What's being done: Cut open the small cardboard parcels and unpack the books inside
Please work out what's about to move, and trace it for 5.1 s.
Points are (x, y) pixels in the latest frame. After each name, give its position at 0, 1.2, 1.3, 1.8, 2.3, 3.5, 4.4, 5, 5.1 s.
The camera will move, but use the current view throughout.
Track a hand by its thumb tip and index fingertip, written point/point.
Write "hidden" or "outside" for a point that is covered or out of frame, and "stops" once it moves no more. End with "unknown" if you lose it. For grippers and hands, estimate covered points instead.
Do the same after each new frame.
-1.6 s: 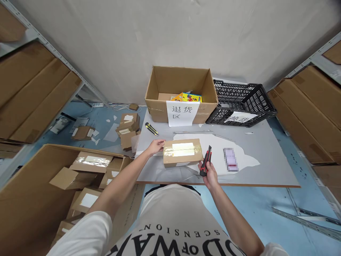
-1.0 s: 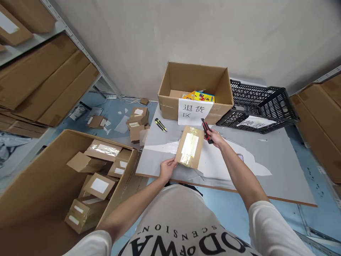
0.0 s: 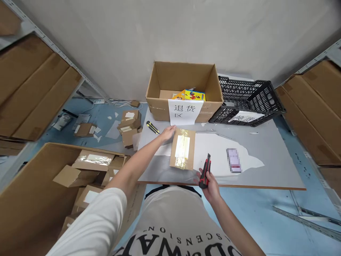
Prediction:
red and black utility knife: (205, 172) (205, 141) (204, 138) (200, 134) (208, 157) (207, 156) (209, 158) (209, 168) (210, 169)
right hand: (206, 170)/(205, 169) (203, 140)/(204, 139) (202, 136)/(202, 135) (199, 134)/(199, 133) (210, 158)/(208, 152) (208, 157)/(208, 150) (211, 161)/(209, 153) (211, 172)/(208, 163) (211, 172)/(209, 163)

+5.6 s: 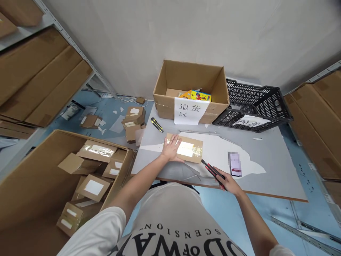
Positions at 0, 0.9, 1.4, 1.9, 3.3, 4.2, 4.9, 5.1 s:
red and black utility knife: (214, 174) (211, 157) (210, 156) (207, 161) stops
left hand: (182, 158)/(182, 139) (169, 153)/(163, 143) (168, 154)/(164, 146) (174, 157)/(173, 147) (175, 164)/(180, 153) (165, 155)/(170, 137) (178, 154)/(178, 152) (180, 154)/(177, 152)
right hand: (217, 175)/(214, 167) (207, 164)/(212, 158) (206, 163)/(212, 157) (190, 147)/(191, 135) (195, 132)/(196, 126) (195, 167)/(188, 159) (186, 150)/(185, 152) (188, 149)/(187, 150)

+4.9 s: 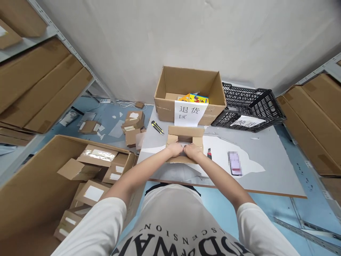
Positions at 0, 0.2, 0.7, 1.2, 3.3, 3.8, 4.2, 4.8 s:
small taped cardboard parcel: (185, 144) (185, 144) (186, 145) (184, 146) (186, 143) (181, 145) (178, 145) (167, 152)
white translucent foam sleeve: (184, 145) (184, 145) (184, 145) (184, 145) (182, 146) (178, 145) (174, 143) (177, 144)
left hand: (179, 155)/(179, 153) (181, 155)/(179, 153) (176, 163)/(167, 141) (175, 163)/(166, 141) (181, 160)/(175, 158) (180, 160)/(175, 158) (180, 160)/(175, 158) (178, 156)/(176, 153)
right hand: (187, 151)/(186, 153) (189, 149)/(188, 151) (194, 164)/(204, 145) (194, 165)/(206, 147) (193, 148)/(194, 145) (191, 145)/(190, 143) (191, 142)/(190, 140) (208, 148)/(209, 146)

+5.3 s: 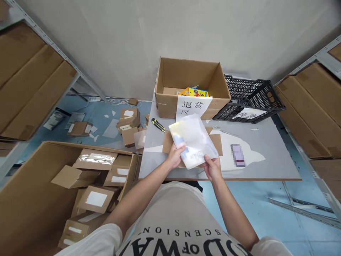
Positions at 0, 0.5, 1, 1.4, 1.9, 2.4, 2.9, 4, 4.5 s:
blue, white and yellow book: (193, 142) (189, 145) (188, 145) (190, 142) (198, 141) (201, 137) (212, 136) (201, 142) (203, 141)
white translucent foam sleeve: (193, 142) (192, 145) (190, 147) (193, 145) (196, 144) (187, 140) (175, 134) (165, 138) (165, 138)
left hand: (187, 146)/(184, 140) (183, 149)/(183, 143) (179, 147)/(180, 143) (179, 143)/(180, 138) (182, 139)/(183, 136) (178, 139)/(176, 134) (161, 131)/(158, 128) (190, 152)/(190, 147) (192, 153)/(193, 149)
right hand: (207, 154)/(210, 146) (197, 157)/(193, 151) (207, 151)/(210, 141) (204, 152)/(201, 149) (217, 143)/(212, 138) (213, 150)/(211, 142) (235, 140)/(233, 128) (213, 153)/(209, 144) (215, 151)/(211, 145)

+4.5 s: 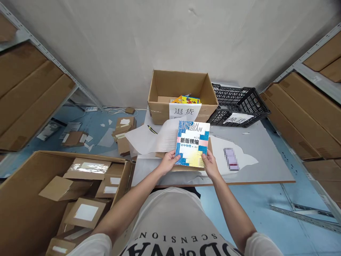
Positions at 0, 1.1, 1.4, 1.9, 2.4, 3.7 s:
blue, white and yellow book: (192, 144) (177, 140) (183, 145) (189, 149) (191, 148) (184, 143)
left hand: (181, 157)/(183, 152) (180, 155)/(183, 149) (176, 154)/(181, 148) (178, 153)/(180, 146) (177, 151)/(178, 143) (173, 145)/(176, 140)
right hand: (203, 154)/(200, 148) (181, 172)/(183, 156) (201, 152)/(201, 143) (203, 156)/(205, 149) (206, 156)/(207, 148) (200, 155)/(195, 147)

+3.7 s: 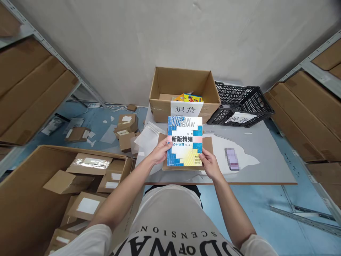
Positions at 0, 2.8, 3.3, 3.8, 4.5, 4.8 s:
small taped cardboard parcel: (185, 152) (183, 150) (143, 136) (114, 129) (114, 137) (114, 137)
left hand: (174, 143)/(176, 139) (163, 155)/(168, 155) unknown
right hand: (200, 154)/(196, 145) (198, 156)/(195, 154) (165, 142)/(162, 139) (133, 131)/(128, 132) (119, 133)/(121, 130) (107, 143)/(110, 138)

